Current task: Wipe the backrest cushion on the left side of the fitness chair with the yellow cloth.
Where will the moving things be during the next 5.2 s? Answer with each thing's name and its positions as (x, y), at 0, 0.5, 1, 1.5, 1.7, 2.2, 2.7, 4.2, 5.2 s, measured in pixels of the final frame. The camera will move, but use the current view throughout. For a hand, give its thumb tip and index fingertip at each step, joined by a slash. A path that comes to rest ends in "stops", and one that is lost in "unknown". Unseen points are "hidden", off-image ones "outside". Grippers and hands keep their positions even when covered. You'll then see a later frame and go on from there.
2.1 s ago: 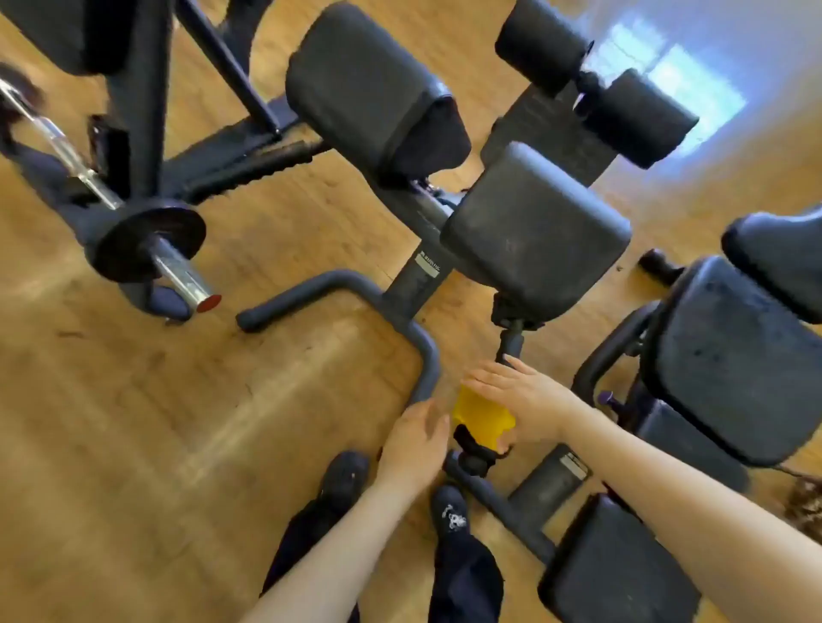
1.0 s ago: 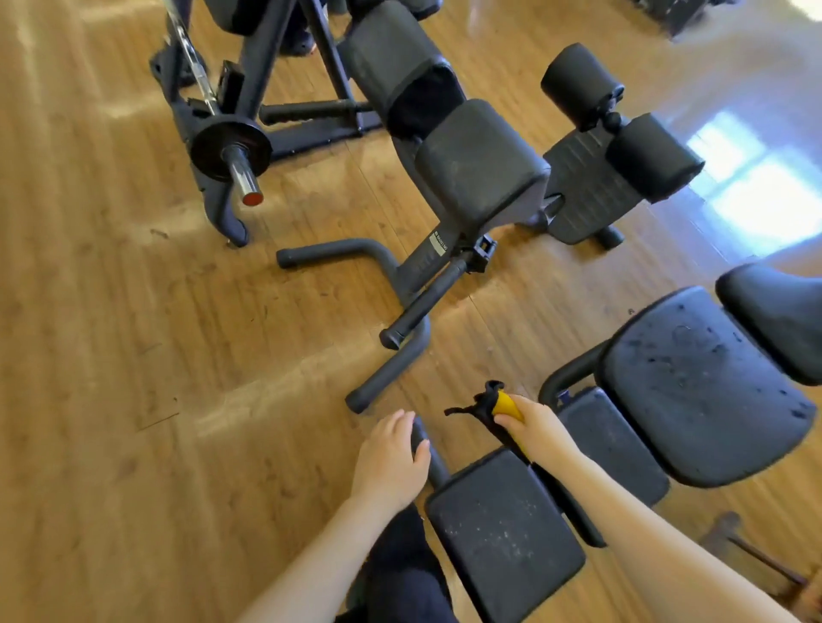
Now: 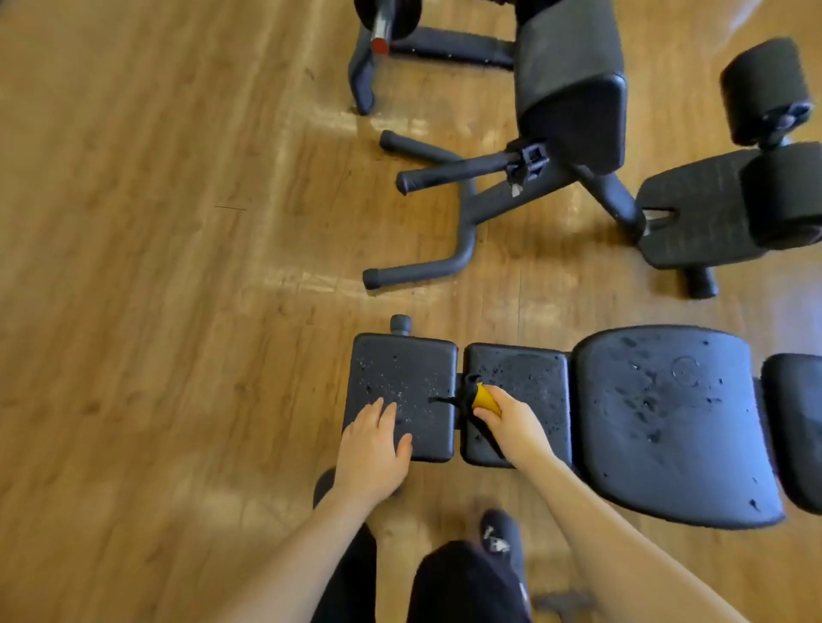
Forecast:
yellow and black cloth: (484, 405) (531, 391) (457, 336) (441, 416) (472, 377) (459, 435) (485, 350) (461, 431) (443, 361)
left hand: (410, 424)/(393, 391) (478, 469)/(438, 446) (473, 442)/(419, 423) (461, 438)/(411, 432) (482, 442)/(433, 436) (481, 448)/(432, 444) (497, 441)/(450, 437) (484, 456)/(417, 479) (487, 447)/(420, 465)
right hand: (478, 402)/(476, 384) (528, 397)/(513, 375) (456, 342)/(443, 313) (448, 416)/(424, 416) (475, 380)/(458, 368) (465, 435)/(444, 432) (491, 353)/(475, 339) (462, 426)/(442, 429) (442, 368)/(429, 350)

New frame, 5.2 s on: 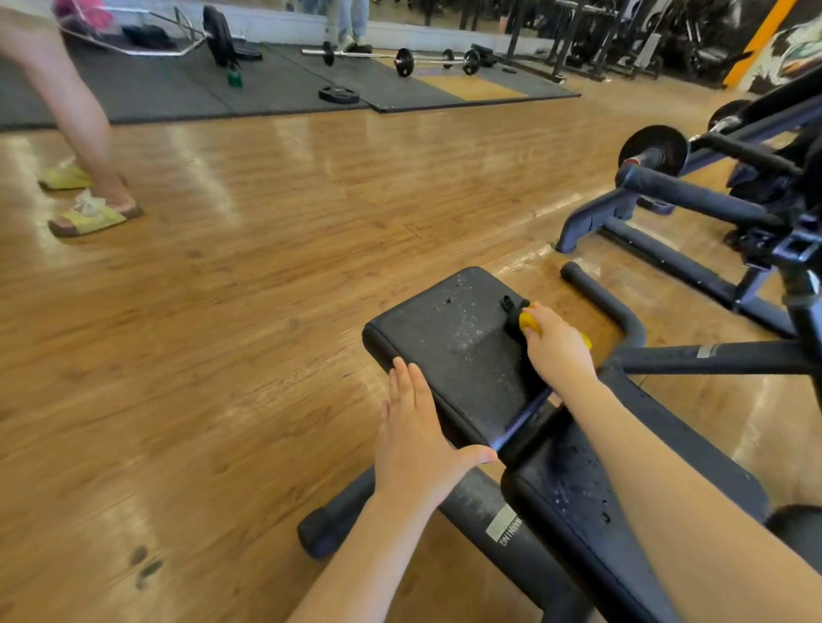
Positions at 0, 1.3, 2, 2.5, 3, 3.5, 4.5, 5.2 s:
yellow and black cloth: (532, 326) (510, 314) (486, 339) (490, 309) (468, 271) (466, 320) (408, 351) (461, 400)
left hand: (497, 443)/(406, 353) (482, 455)/(384, 353) (479, 448)/(384, 352) (484, 444)/(390, 346) (479, 413)/(380, 330) (450, 445)/(352, 363) (461, 435)/(368, 354) (450, 430)/(354, 351)
right hand: (527, 324)/(527, 303) (506, 316)/(500, 305) (477, 340)/(470, 315) (478, 308)/(482, 288) (467, 271)/(469, 256) (463, 325)/(457, 306) (394, 362)/(375, 335) (447, 415)/(426, 385)

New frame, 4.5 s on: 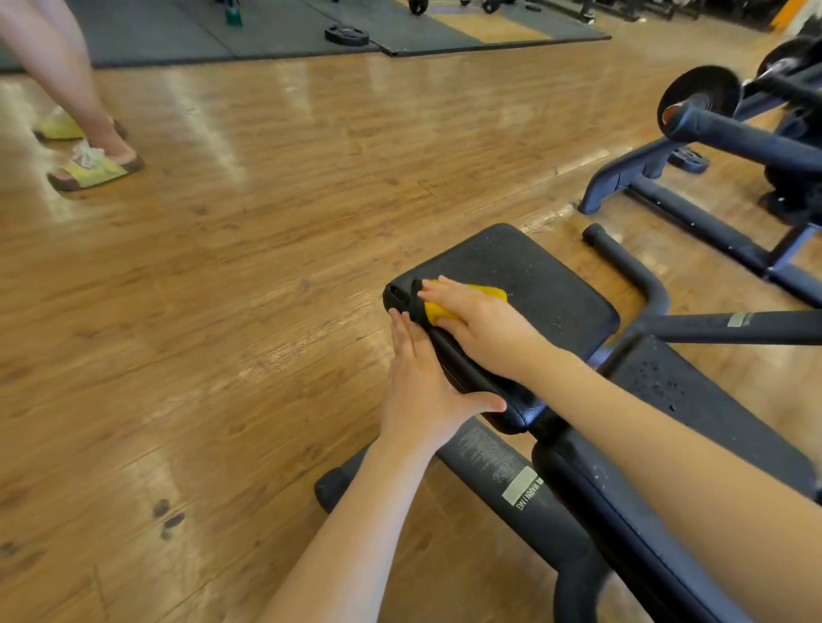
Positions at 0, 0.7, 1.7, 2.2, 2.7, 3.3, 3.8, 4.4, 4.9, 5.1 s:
yellow and black cloth: (452, 302) (510, 359) (513, 335) (516, 286) (539, 299) (561, 316) (508, 230) (512, 235) (548, 323) (540, 322)
left hand: (508, 396)/(407, 303) (496, 390)/(392, 299) (503, 402)/(403, 306) (505, 395)/(413, 305) (490, 399)/(412, 320) (536, 411)/(460, 319) (536, 416)/(447, 302) (521, 412)/(432, 297) (514, 408)/(423, 300) (508, 423)/(418, 312)
right hand: (436, 313)/(415, 282) (493, 374)/(471, 340) (496, 340)/(481, 302) (499, 290)/(491, 263) (533, 303)/(521, 283) (549, 322)/(529, 294) (499, 235)/(488, 214) (504, 237)/(501, 214) (520, 330)/(512, 289) (519, 328)/(507, 293)

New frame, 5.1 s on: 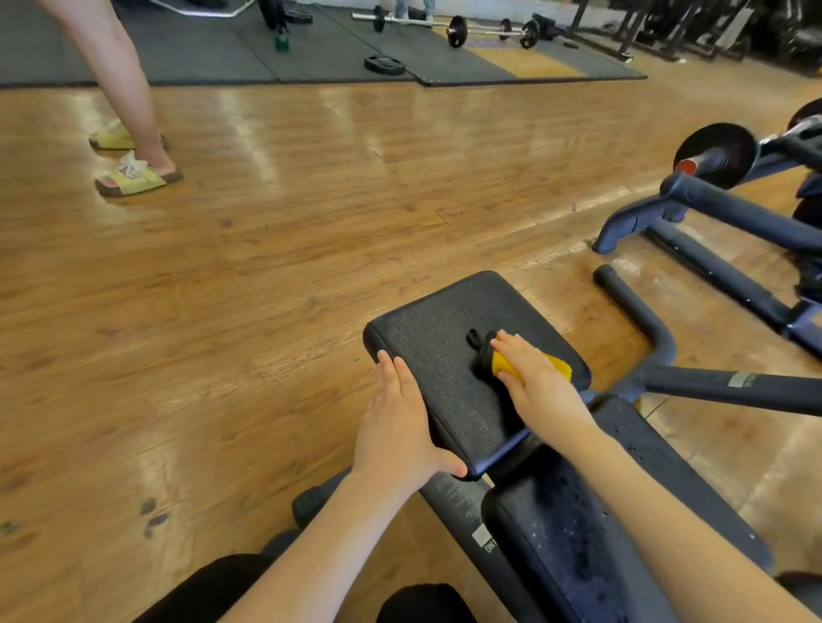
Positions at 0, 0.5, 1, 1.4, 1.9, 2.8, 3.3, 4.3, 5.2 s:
yellow and black cloth: (516, 364) (532, 346) (599, 322) (533, 287) (580, 312) (525, 252) (543, 300) (437, 291) (405, 328)
left hand: (470, 461)/(397, 346) (465, 446)/(393, 332) (494, 444)/(423, 324) (466, 443)/(391, 325) (485, 438)/(414, 317) (507, 452)/(437, 329) (464, 436)/(393, 321) (490, 452)/(402, 347) (454, 425)/(359, 343)
right hand: (495, 368)/(488, 332) (512, 351)/(513, 315) (587, 309)/(589, 314) (520, 272)/(528, 275) (565, 298)/(571, 303) (518, 246)/(524, 248) (531, 290)/(536, 305) (421, 298)/(426, 305) (376, 356)/(360, 334)

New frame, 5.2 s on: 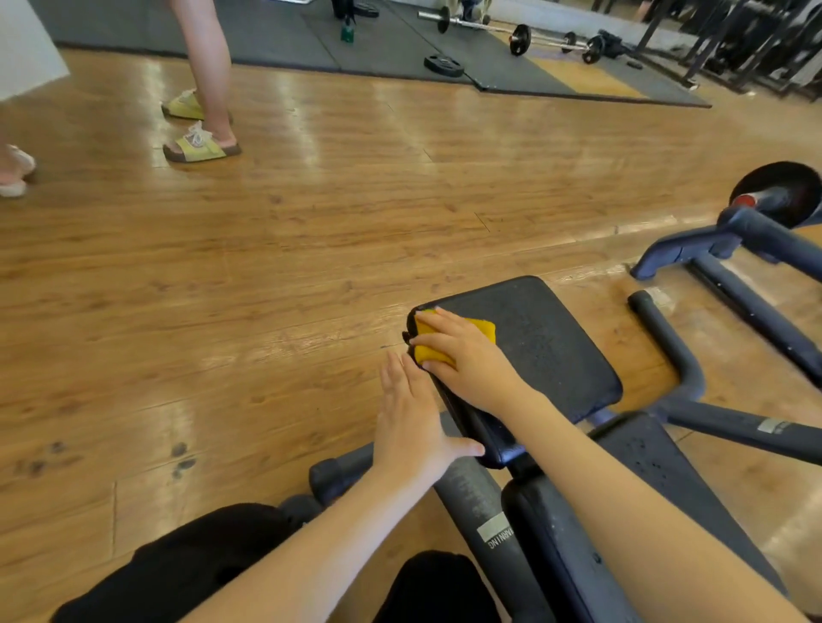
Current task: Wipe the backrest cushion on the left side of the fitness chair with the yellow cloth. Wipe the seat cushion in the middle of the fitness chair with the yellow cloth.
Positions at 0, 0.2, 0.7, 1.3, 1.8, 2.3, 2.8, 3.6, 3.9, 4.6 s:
yellow and black cloth: (452, 339) (484, 386) (487, 441) (507, 445) (569, 396) (586, 390) (497, 431) (524, 426) (555, 401) (554, 569)
left hand: (485, 443)/(405, 344) (434, 434)/(414, 318) (422, 445)/(429, 328) (445, 467)/(433, 346) (501, 450)/(466, 339) (501, 449)/(470, 344) (457, 443)/(465, 352) (479, 445)/(462, 366) (503, 464)/(487, 377) outside/(493, 522)
right hand: (419, 360)/(407, 336) (446, 395)/(445, 352) (459, 457)/(467, 393) (478, 444)/(477, 390) (550, 388)/(575, 356) (585, 389)/(626, 395) (485, 429)/(531, 409) (495, 416)/(505, 379) (534, 390)/(541, 355) (552, 573)/(546, 514)

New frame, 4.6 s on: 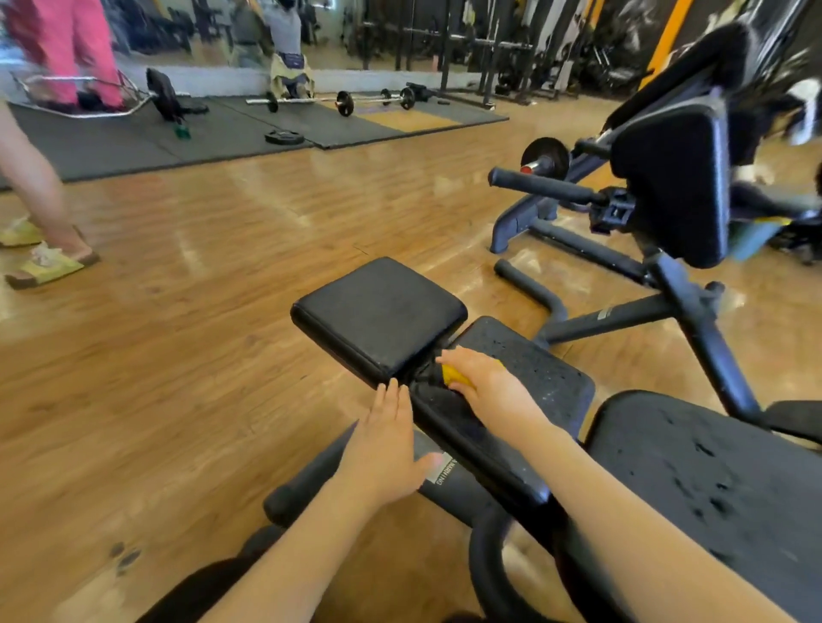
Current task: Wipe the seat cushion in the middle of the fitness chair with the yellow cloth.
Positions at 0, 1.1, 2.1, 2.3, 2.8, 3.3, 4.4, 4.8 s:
yellow and black cloth: (452, 375) (474, 338) (470, 360) (467, 361) (483, 316) (515, 286) (543, 300) (502, 388)
left hand: (444, 442)/(404, 372) (495, 392)/(431, 336) (486, 403)/(411, 349) (491, 401)/(410, 348) (505, 397)/(426, 342) (520, 399)/(434, 332) (523, 408)/(437, 335) (501, 410)/(416, 339)
right hand: (449, 376)/(434, 348) (455, 359)/(438, 327) (471, 376)/(444, 338) (459, 384)/(437, 354) (471, 329)/(462, 304) (513, 298)/(500, 276) (544, 305)/(537, 283) (496, 407)/(472, 378)

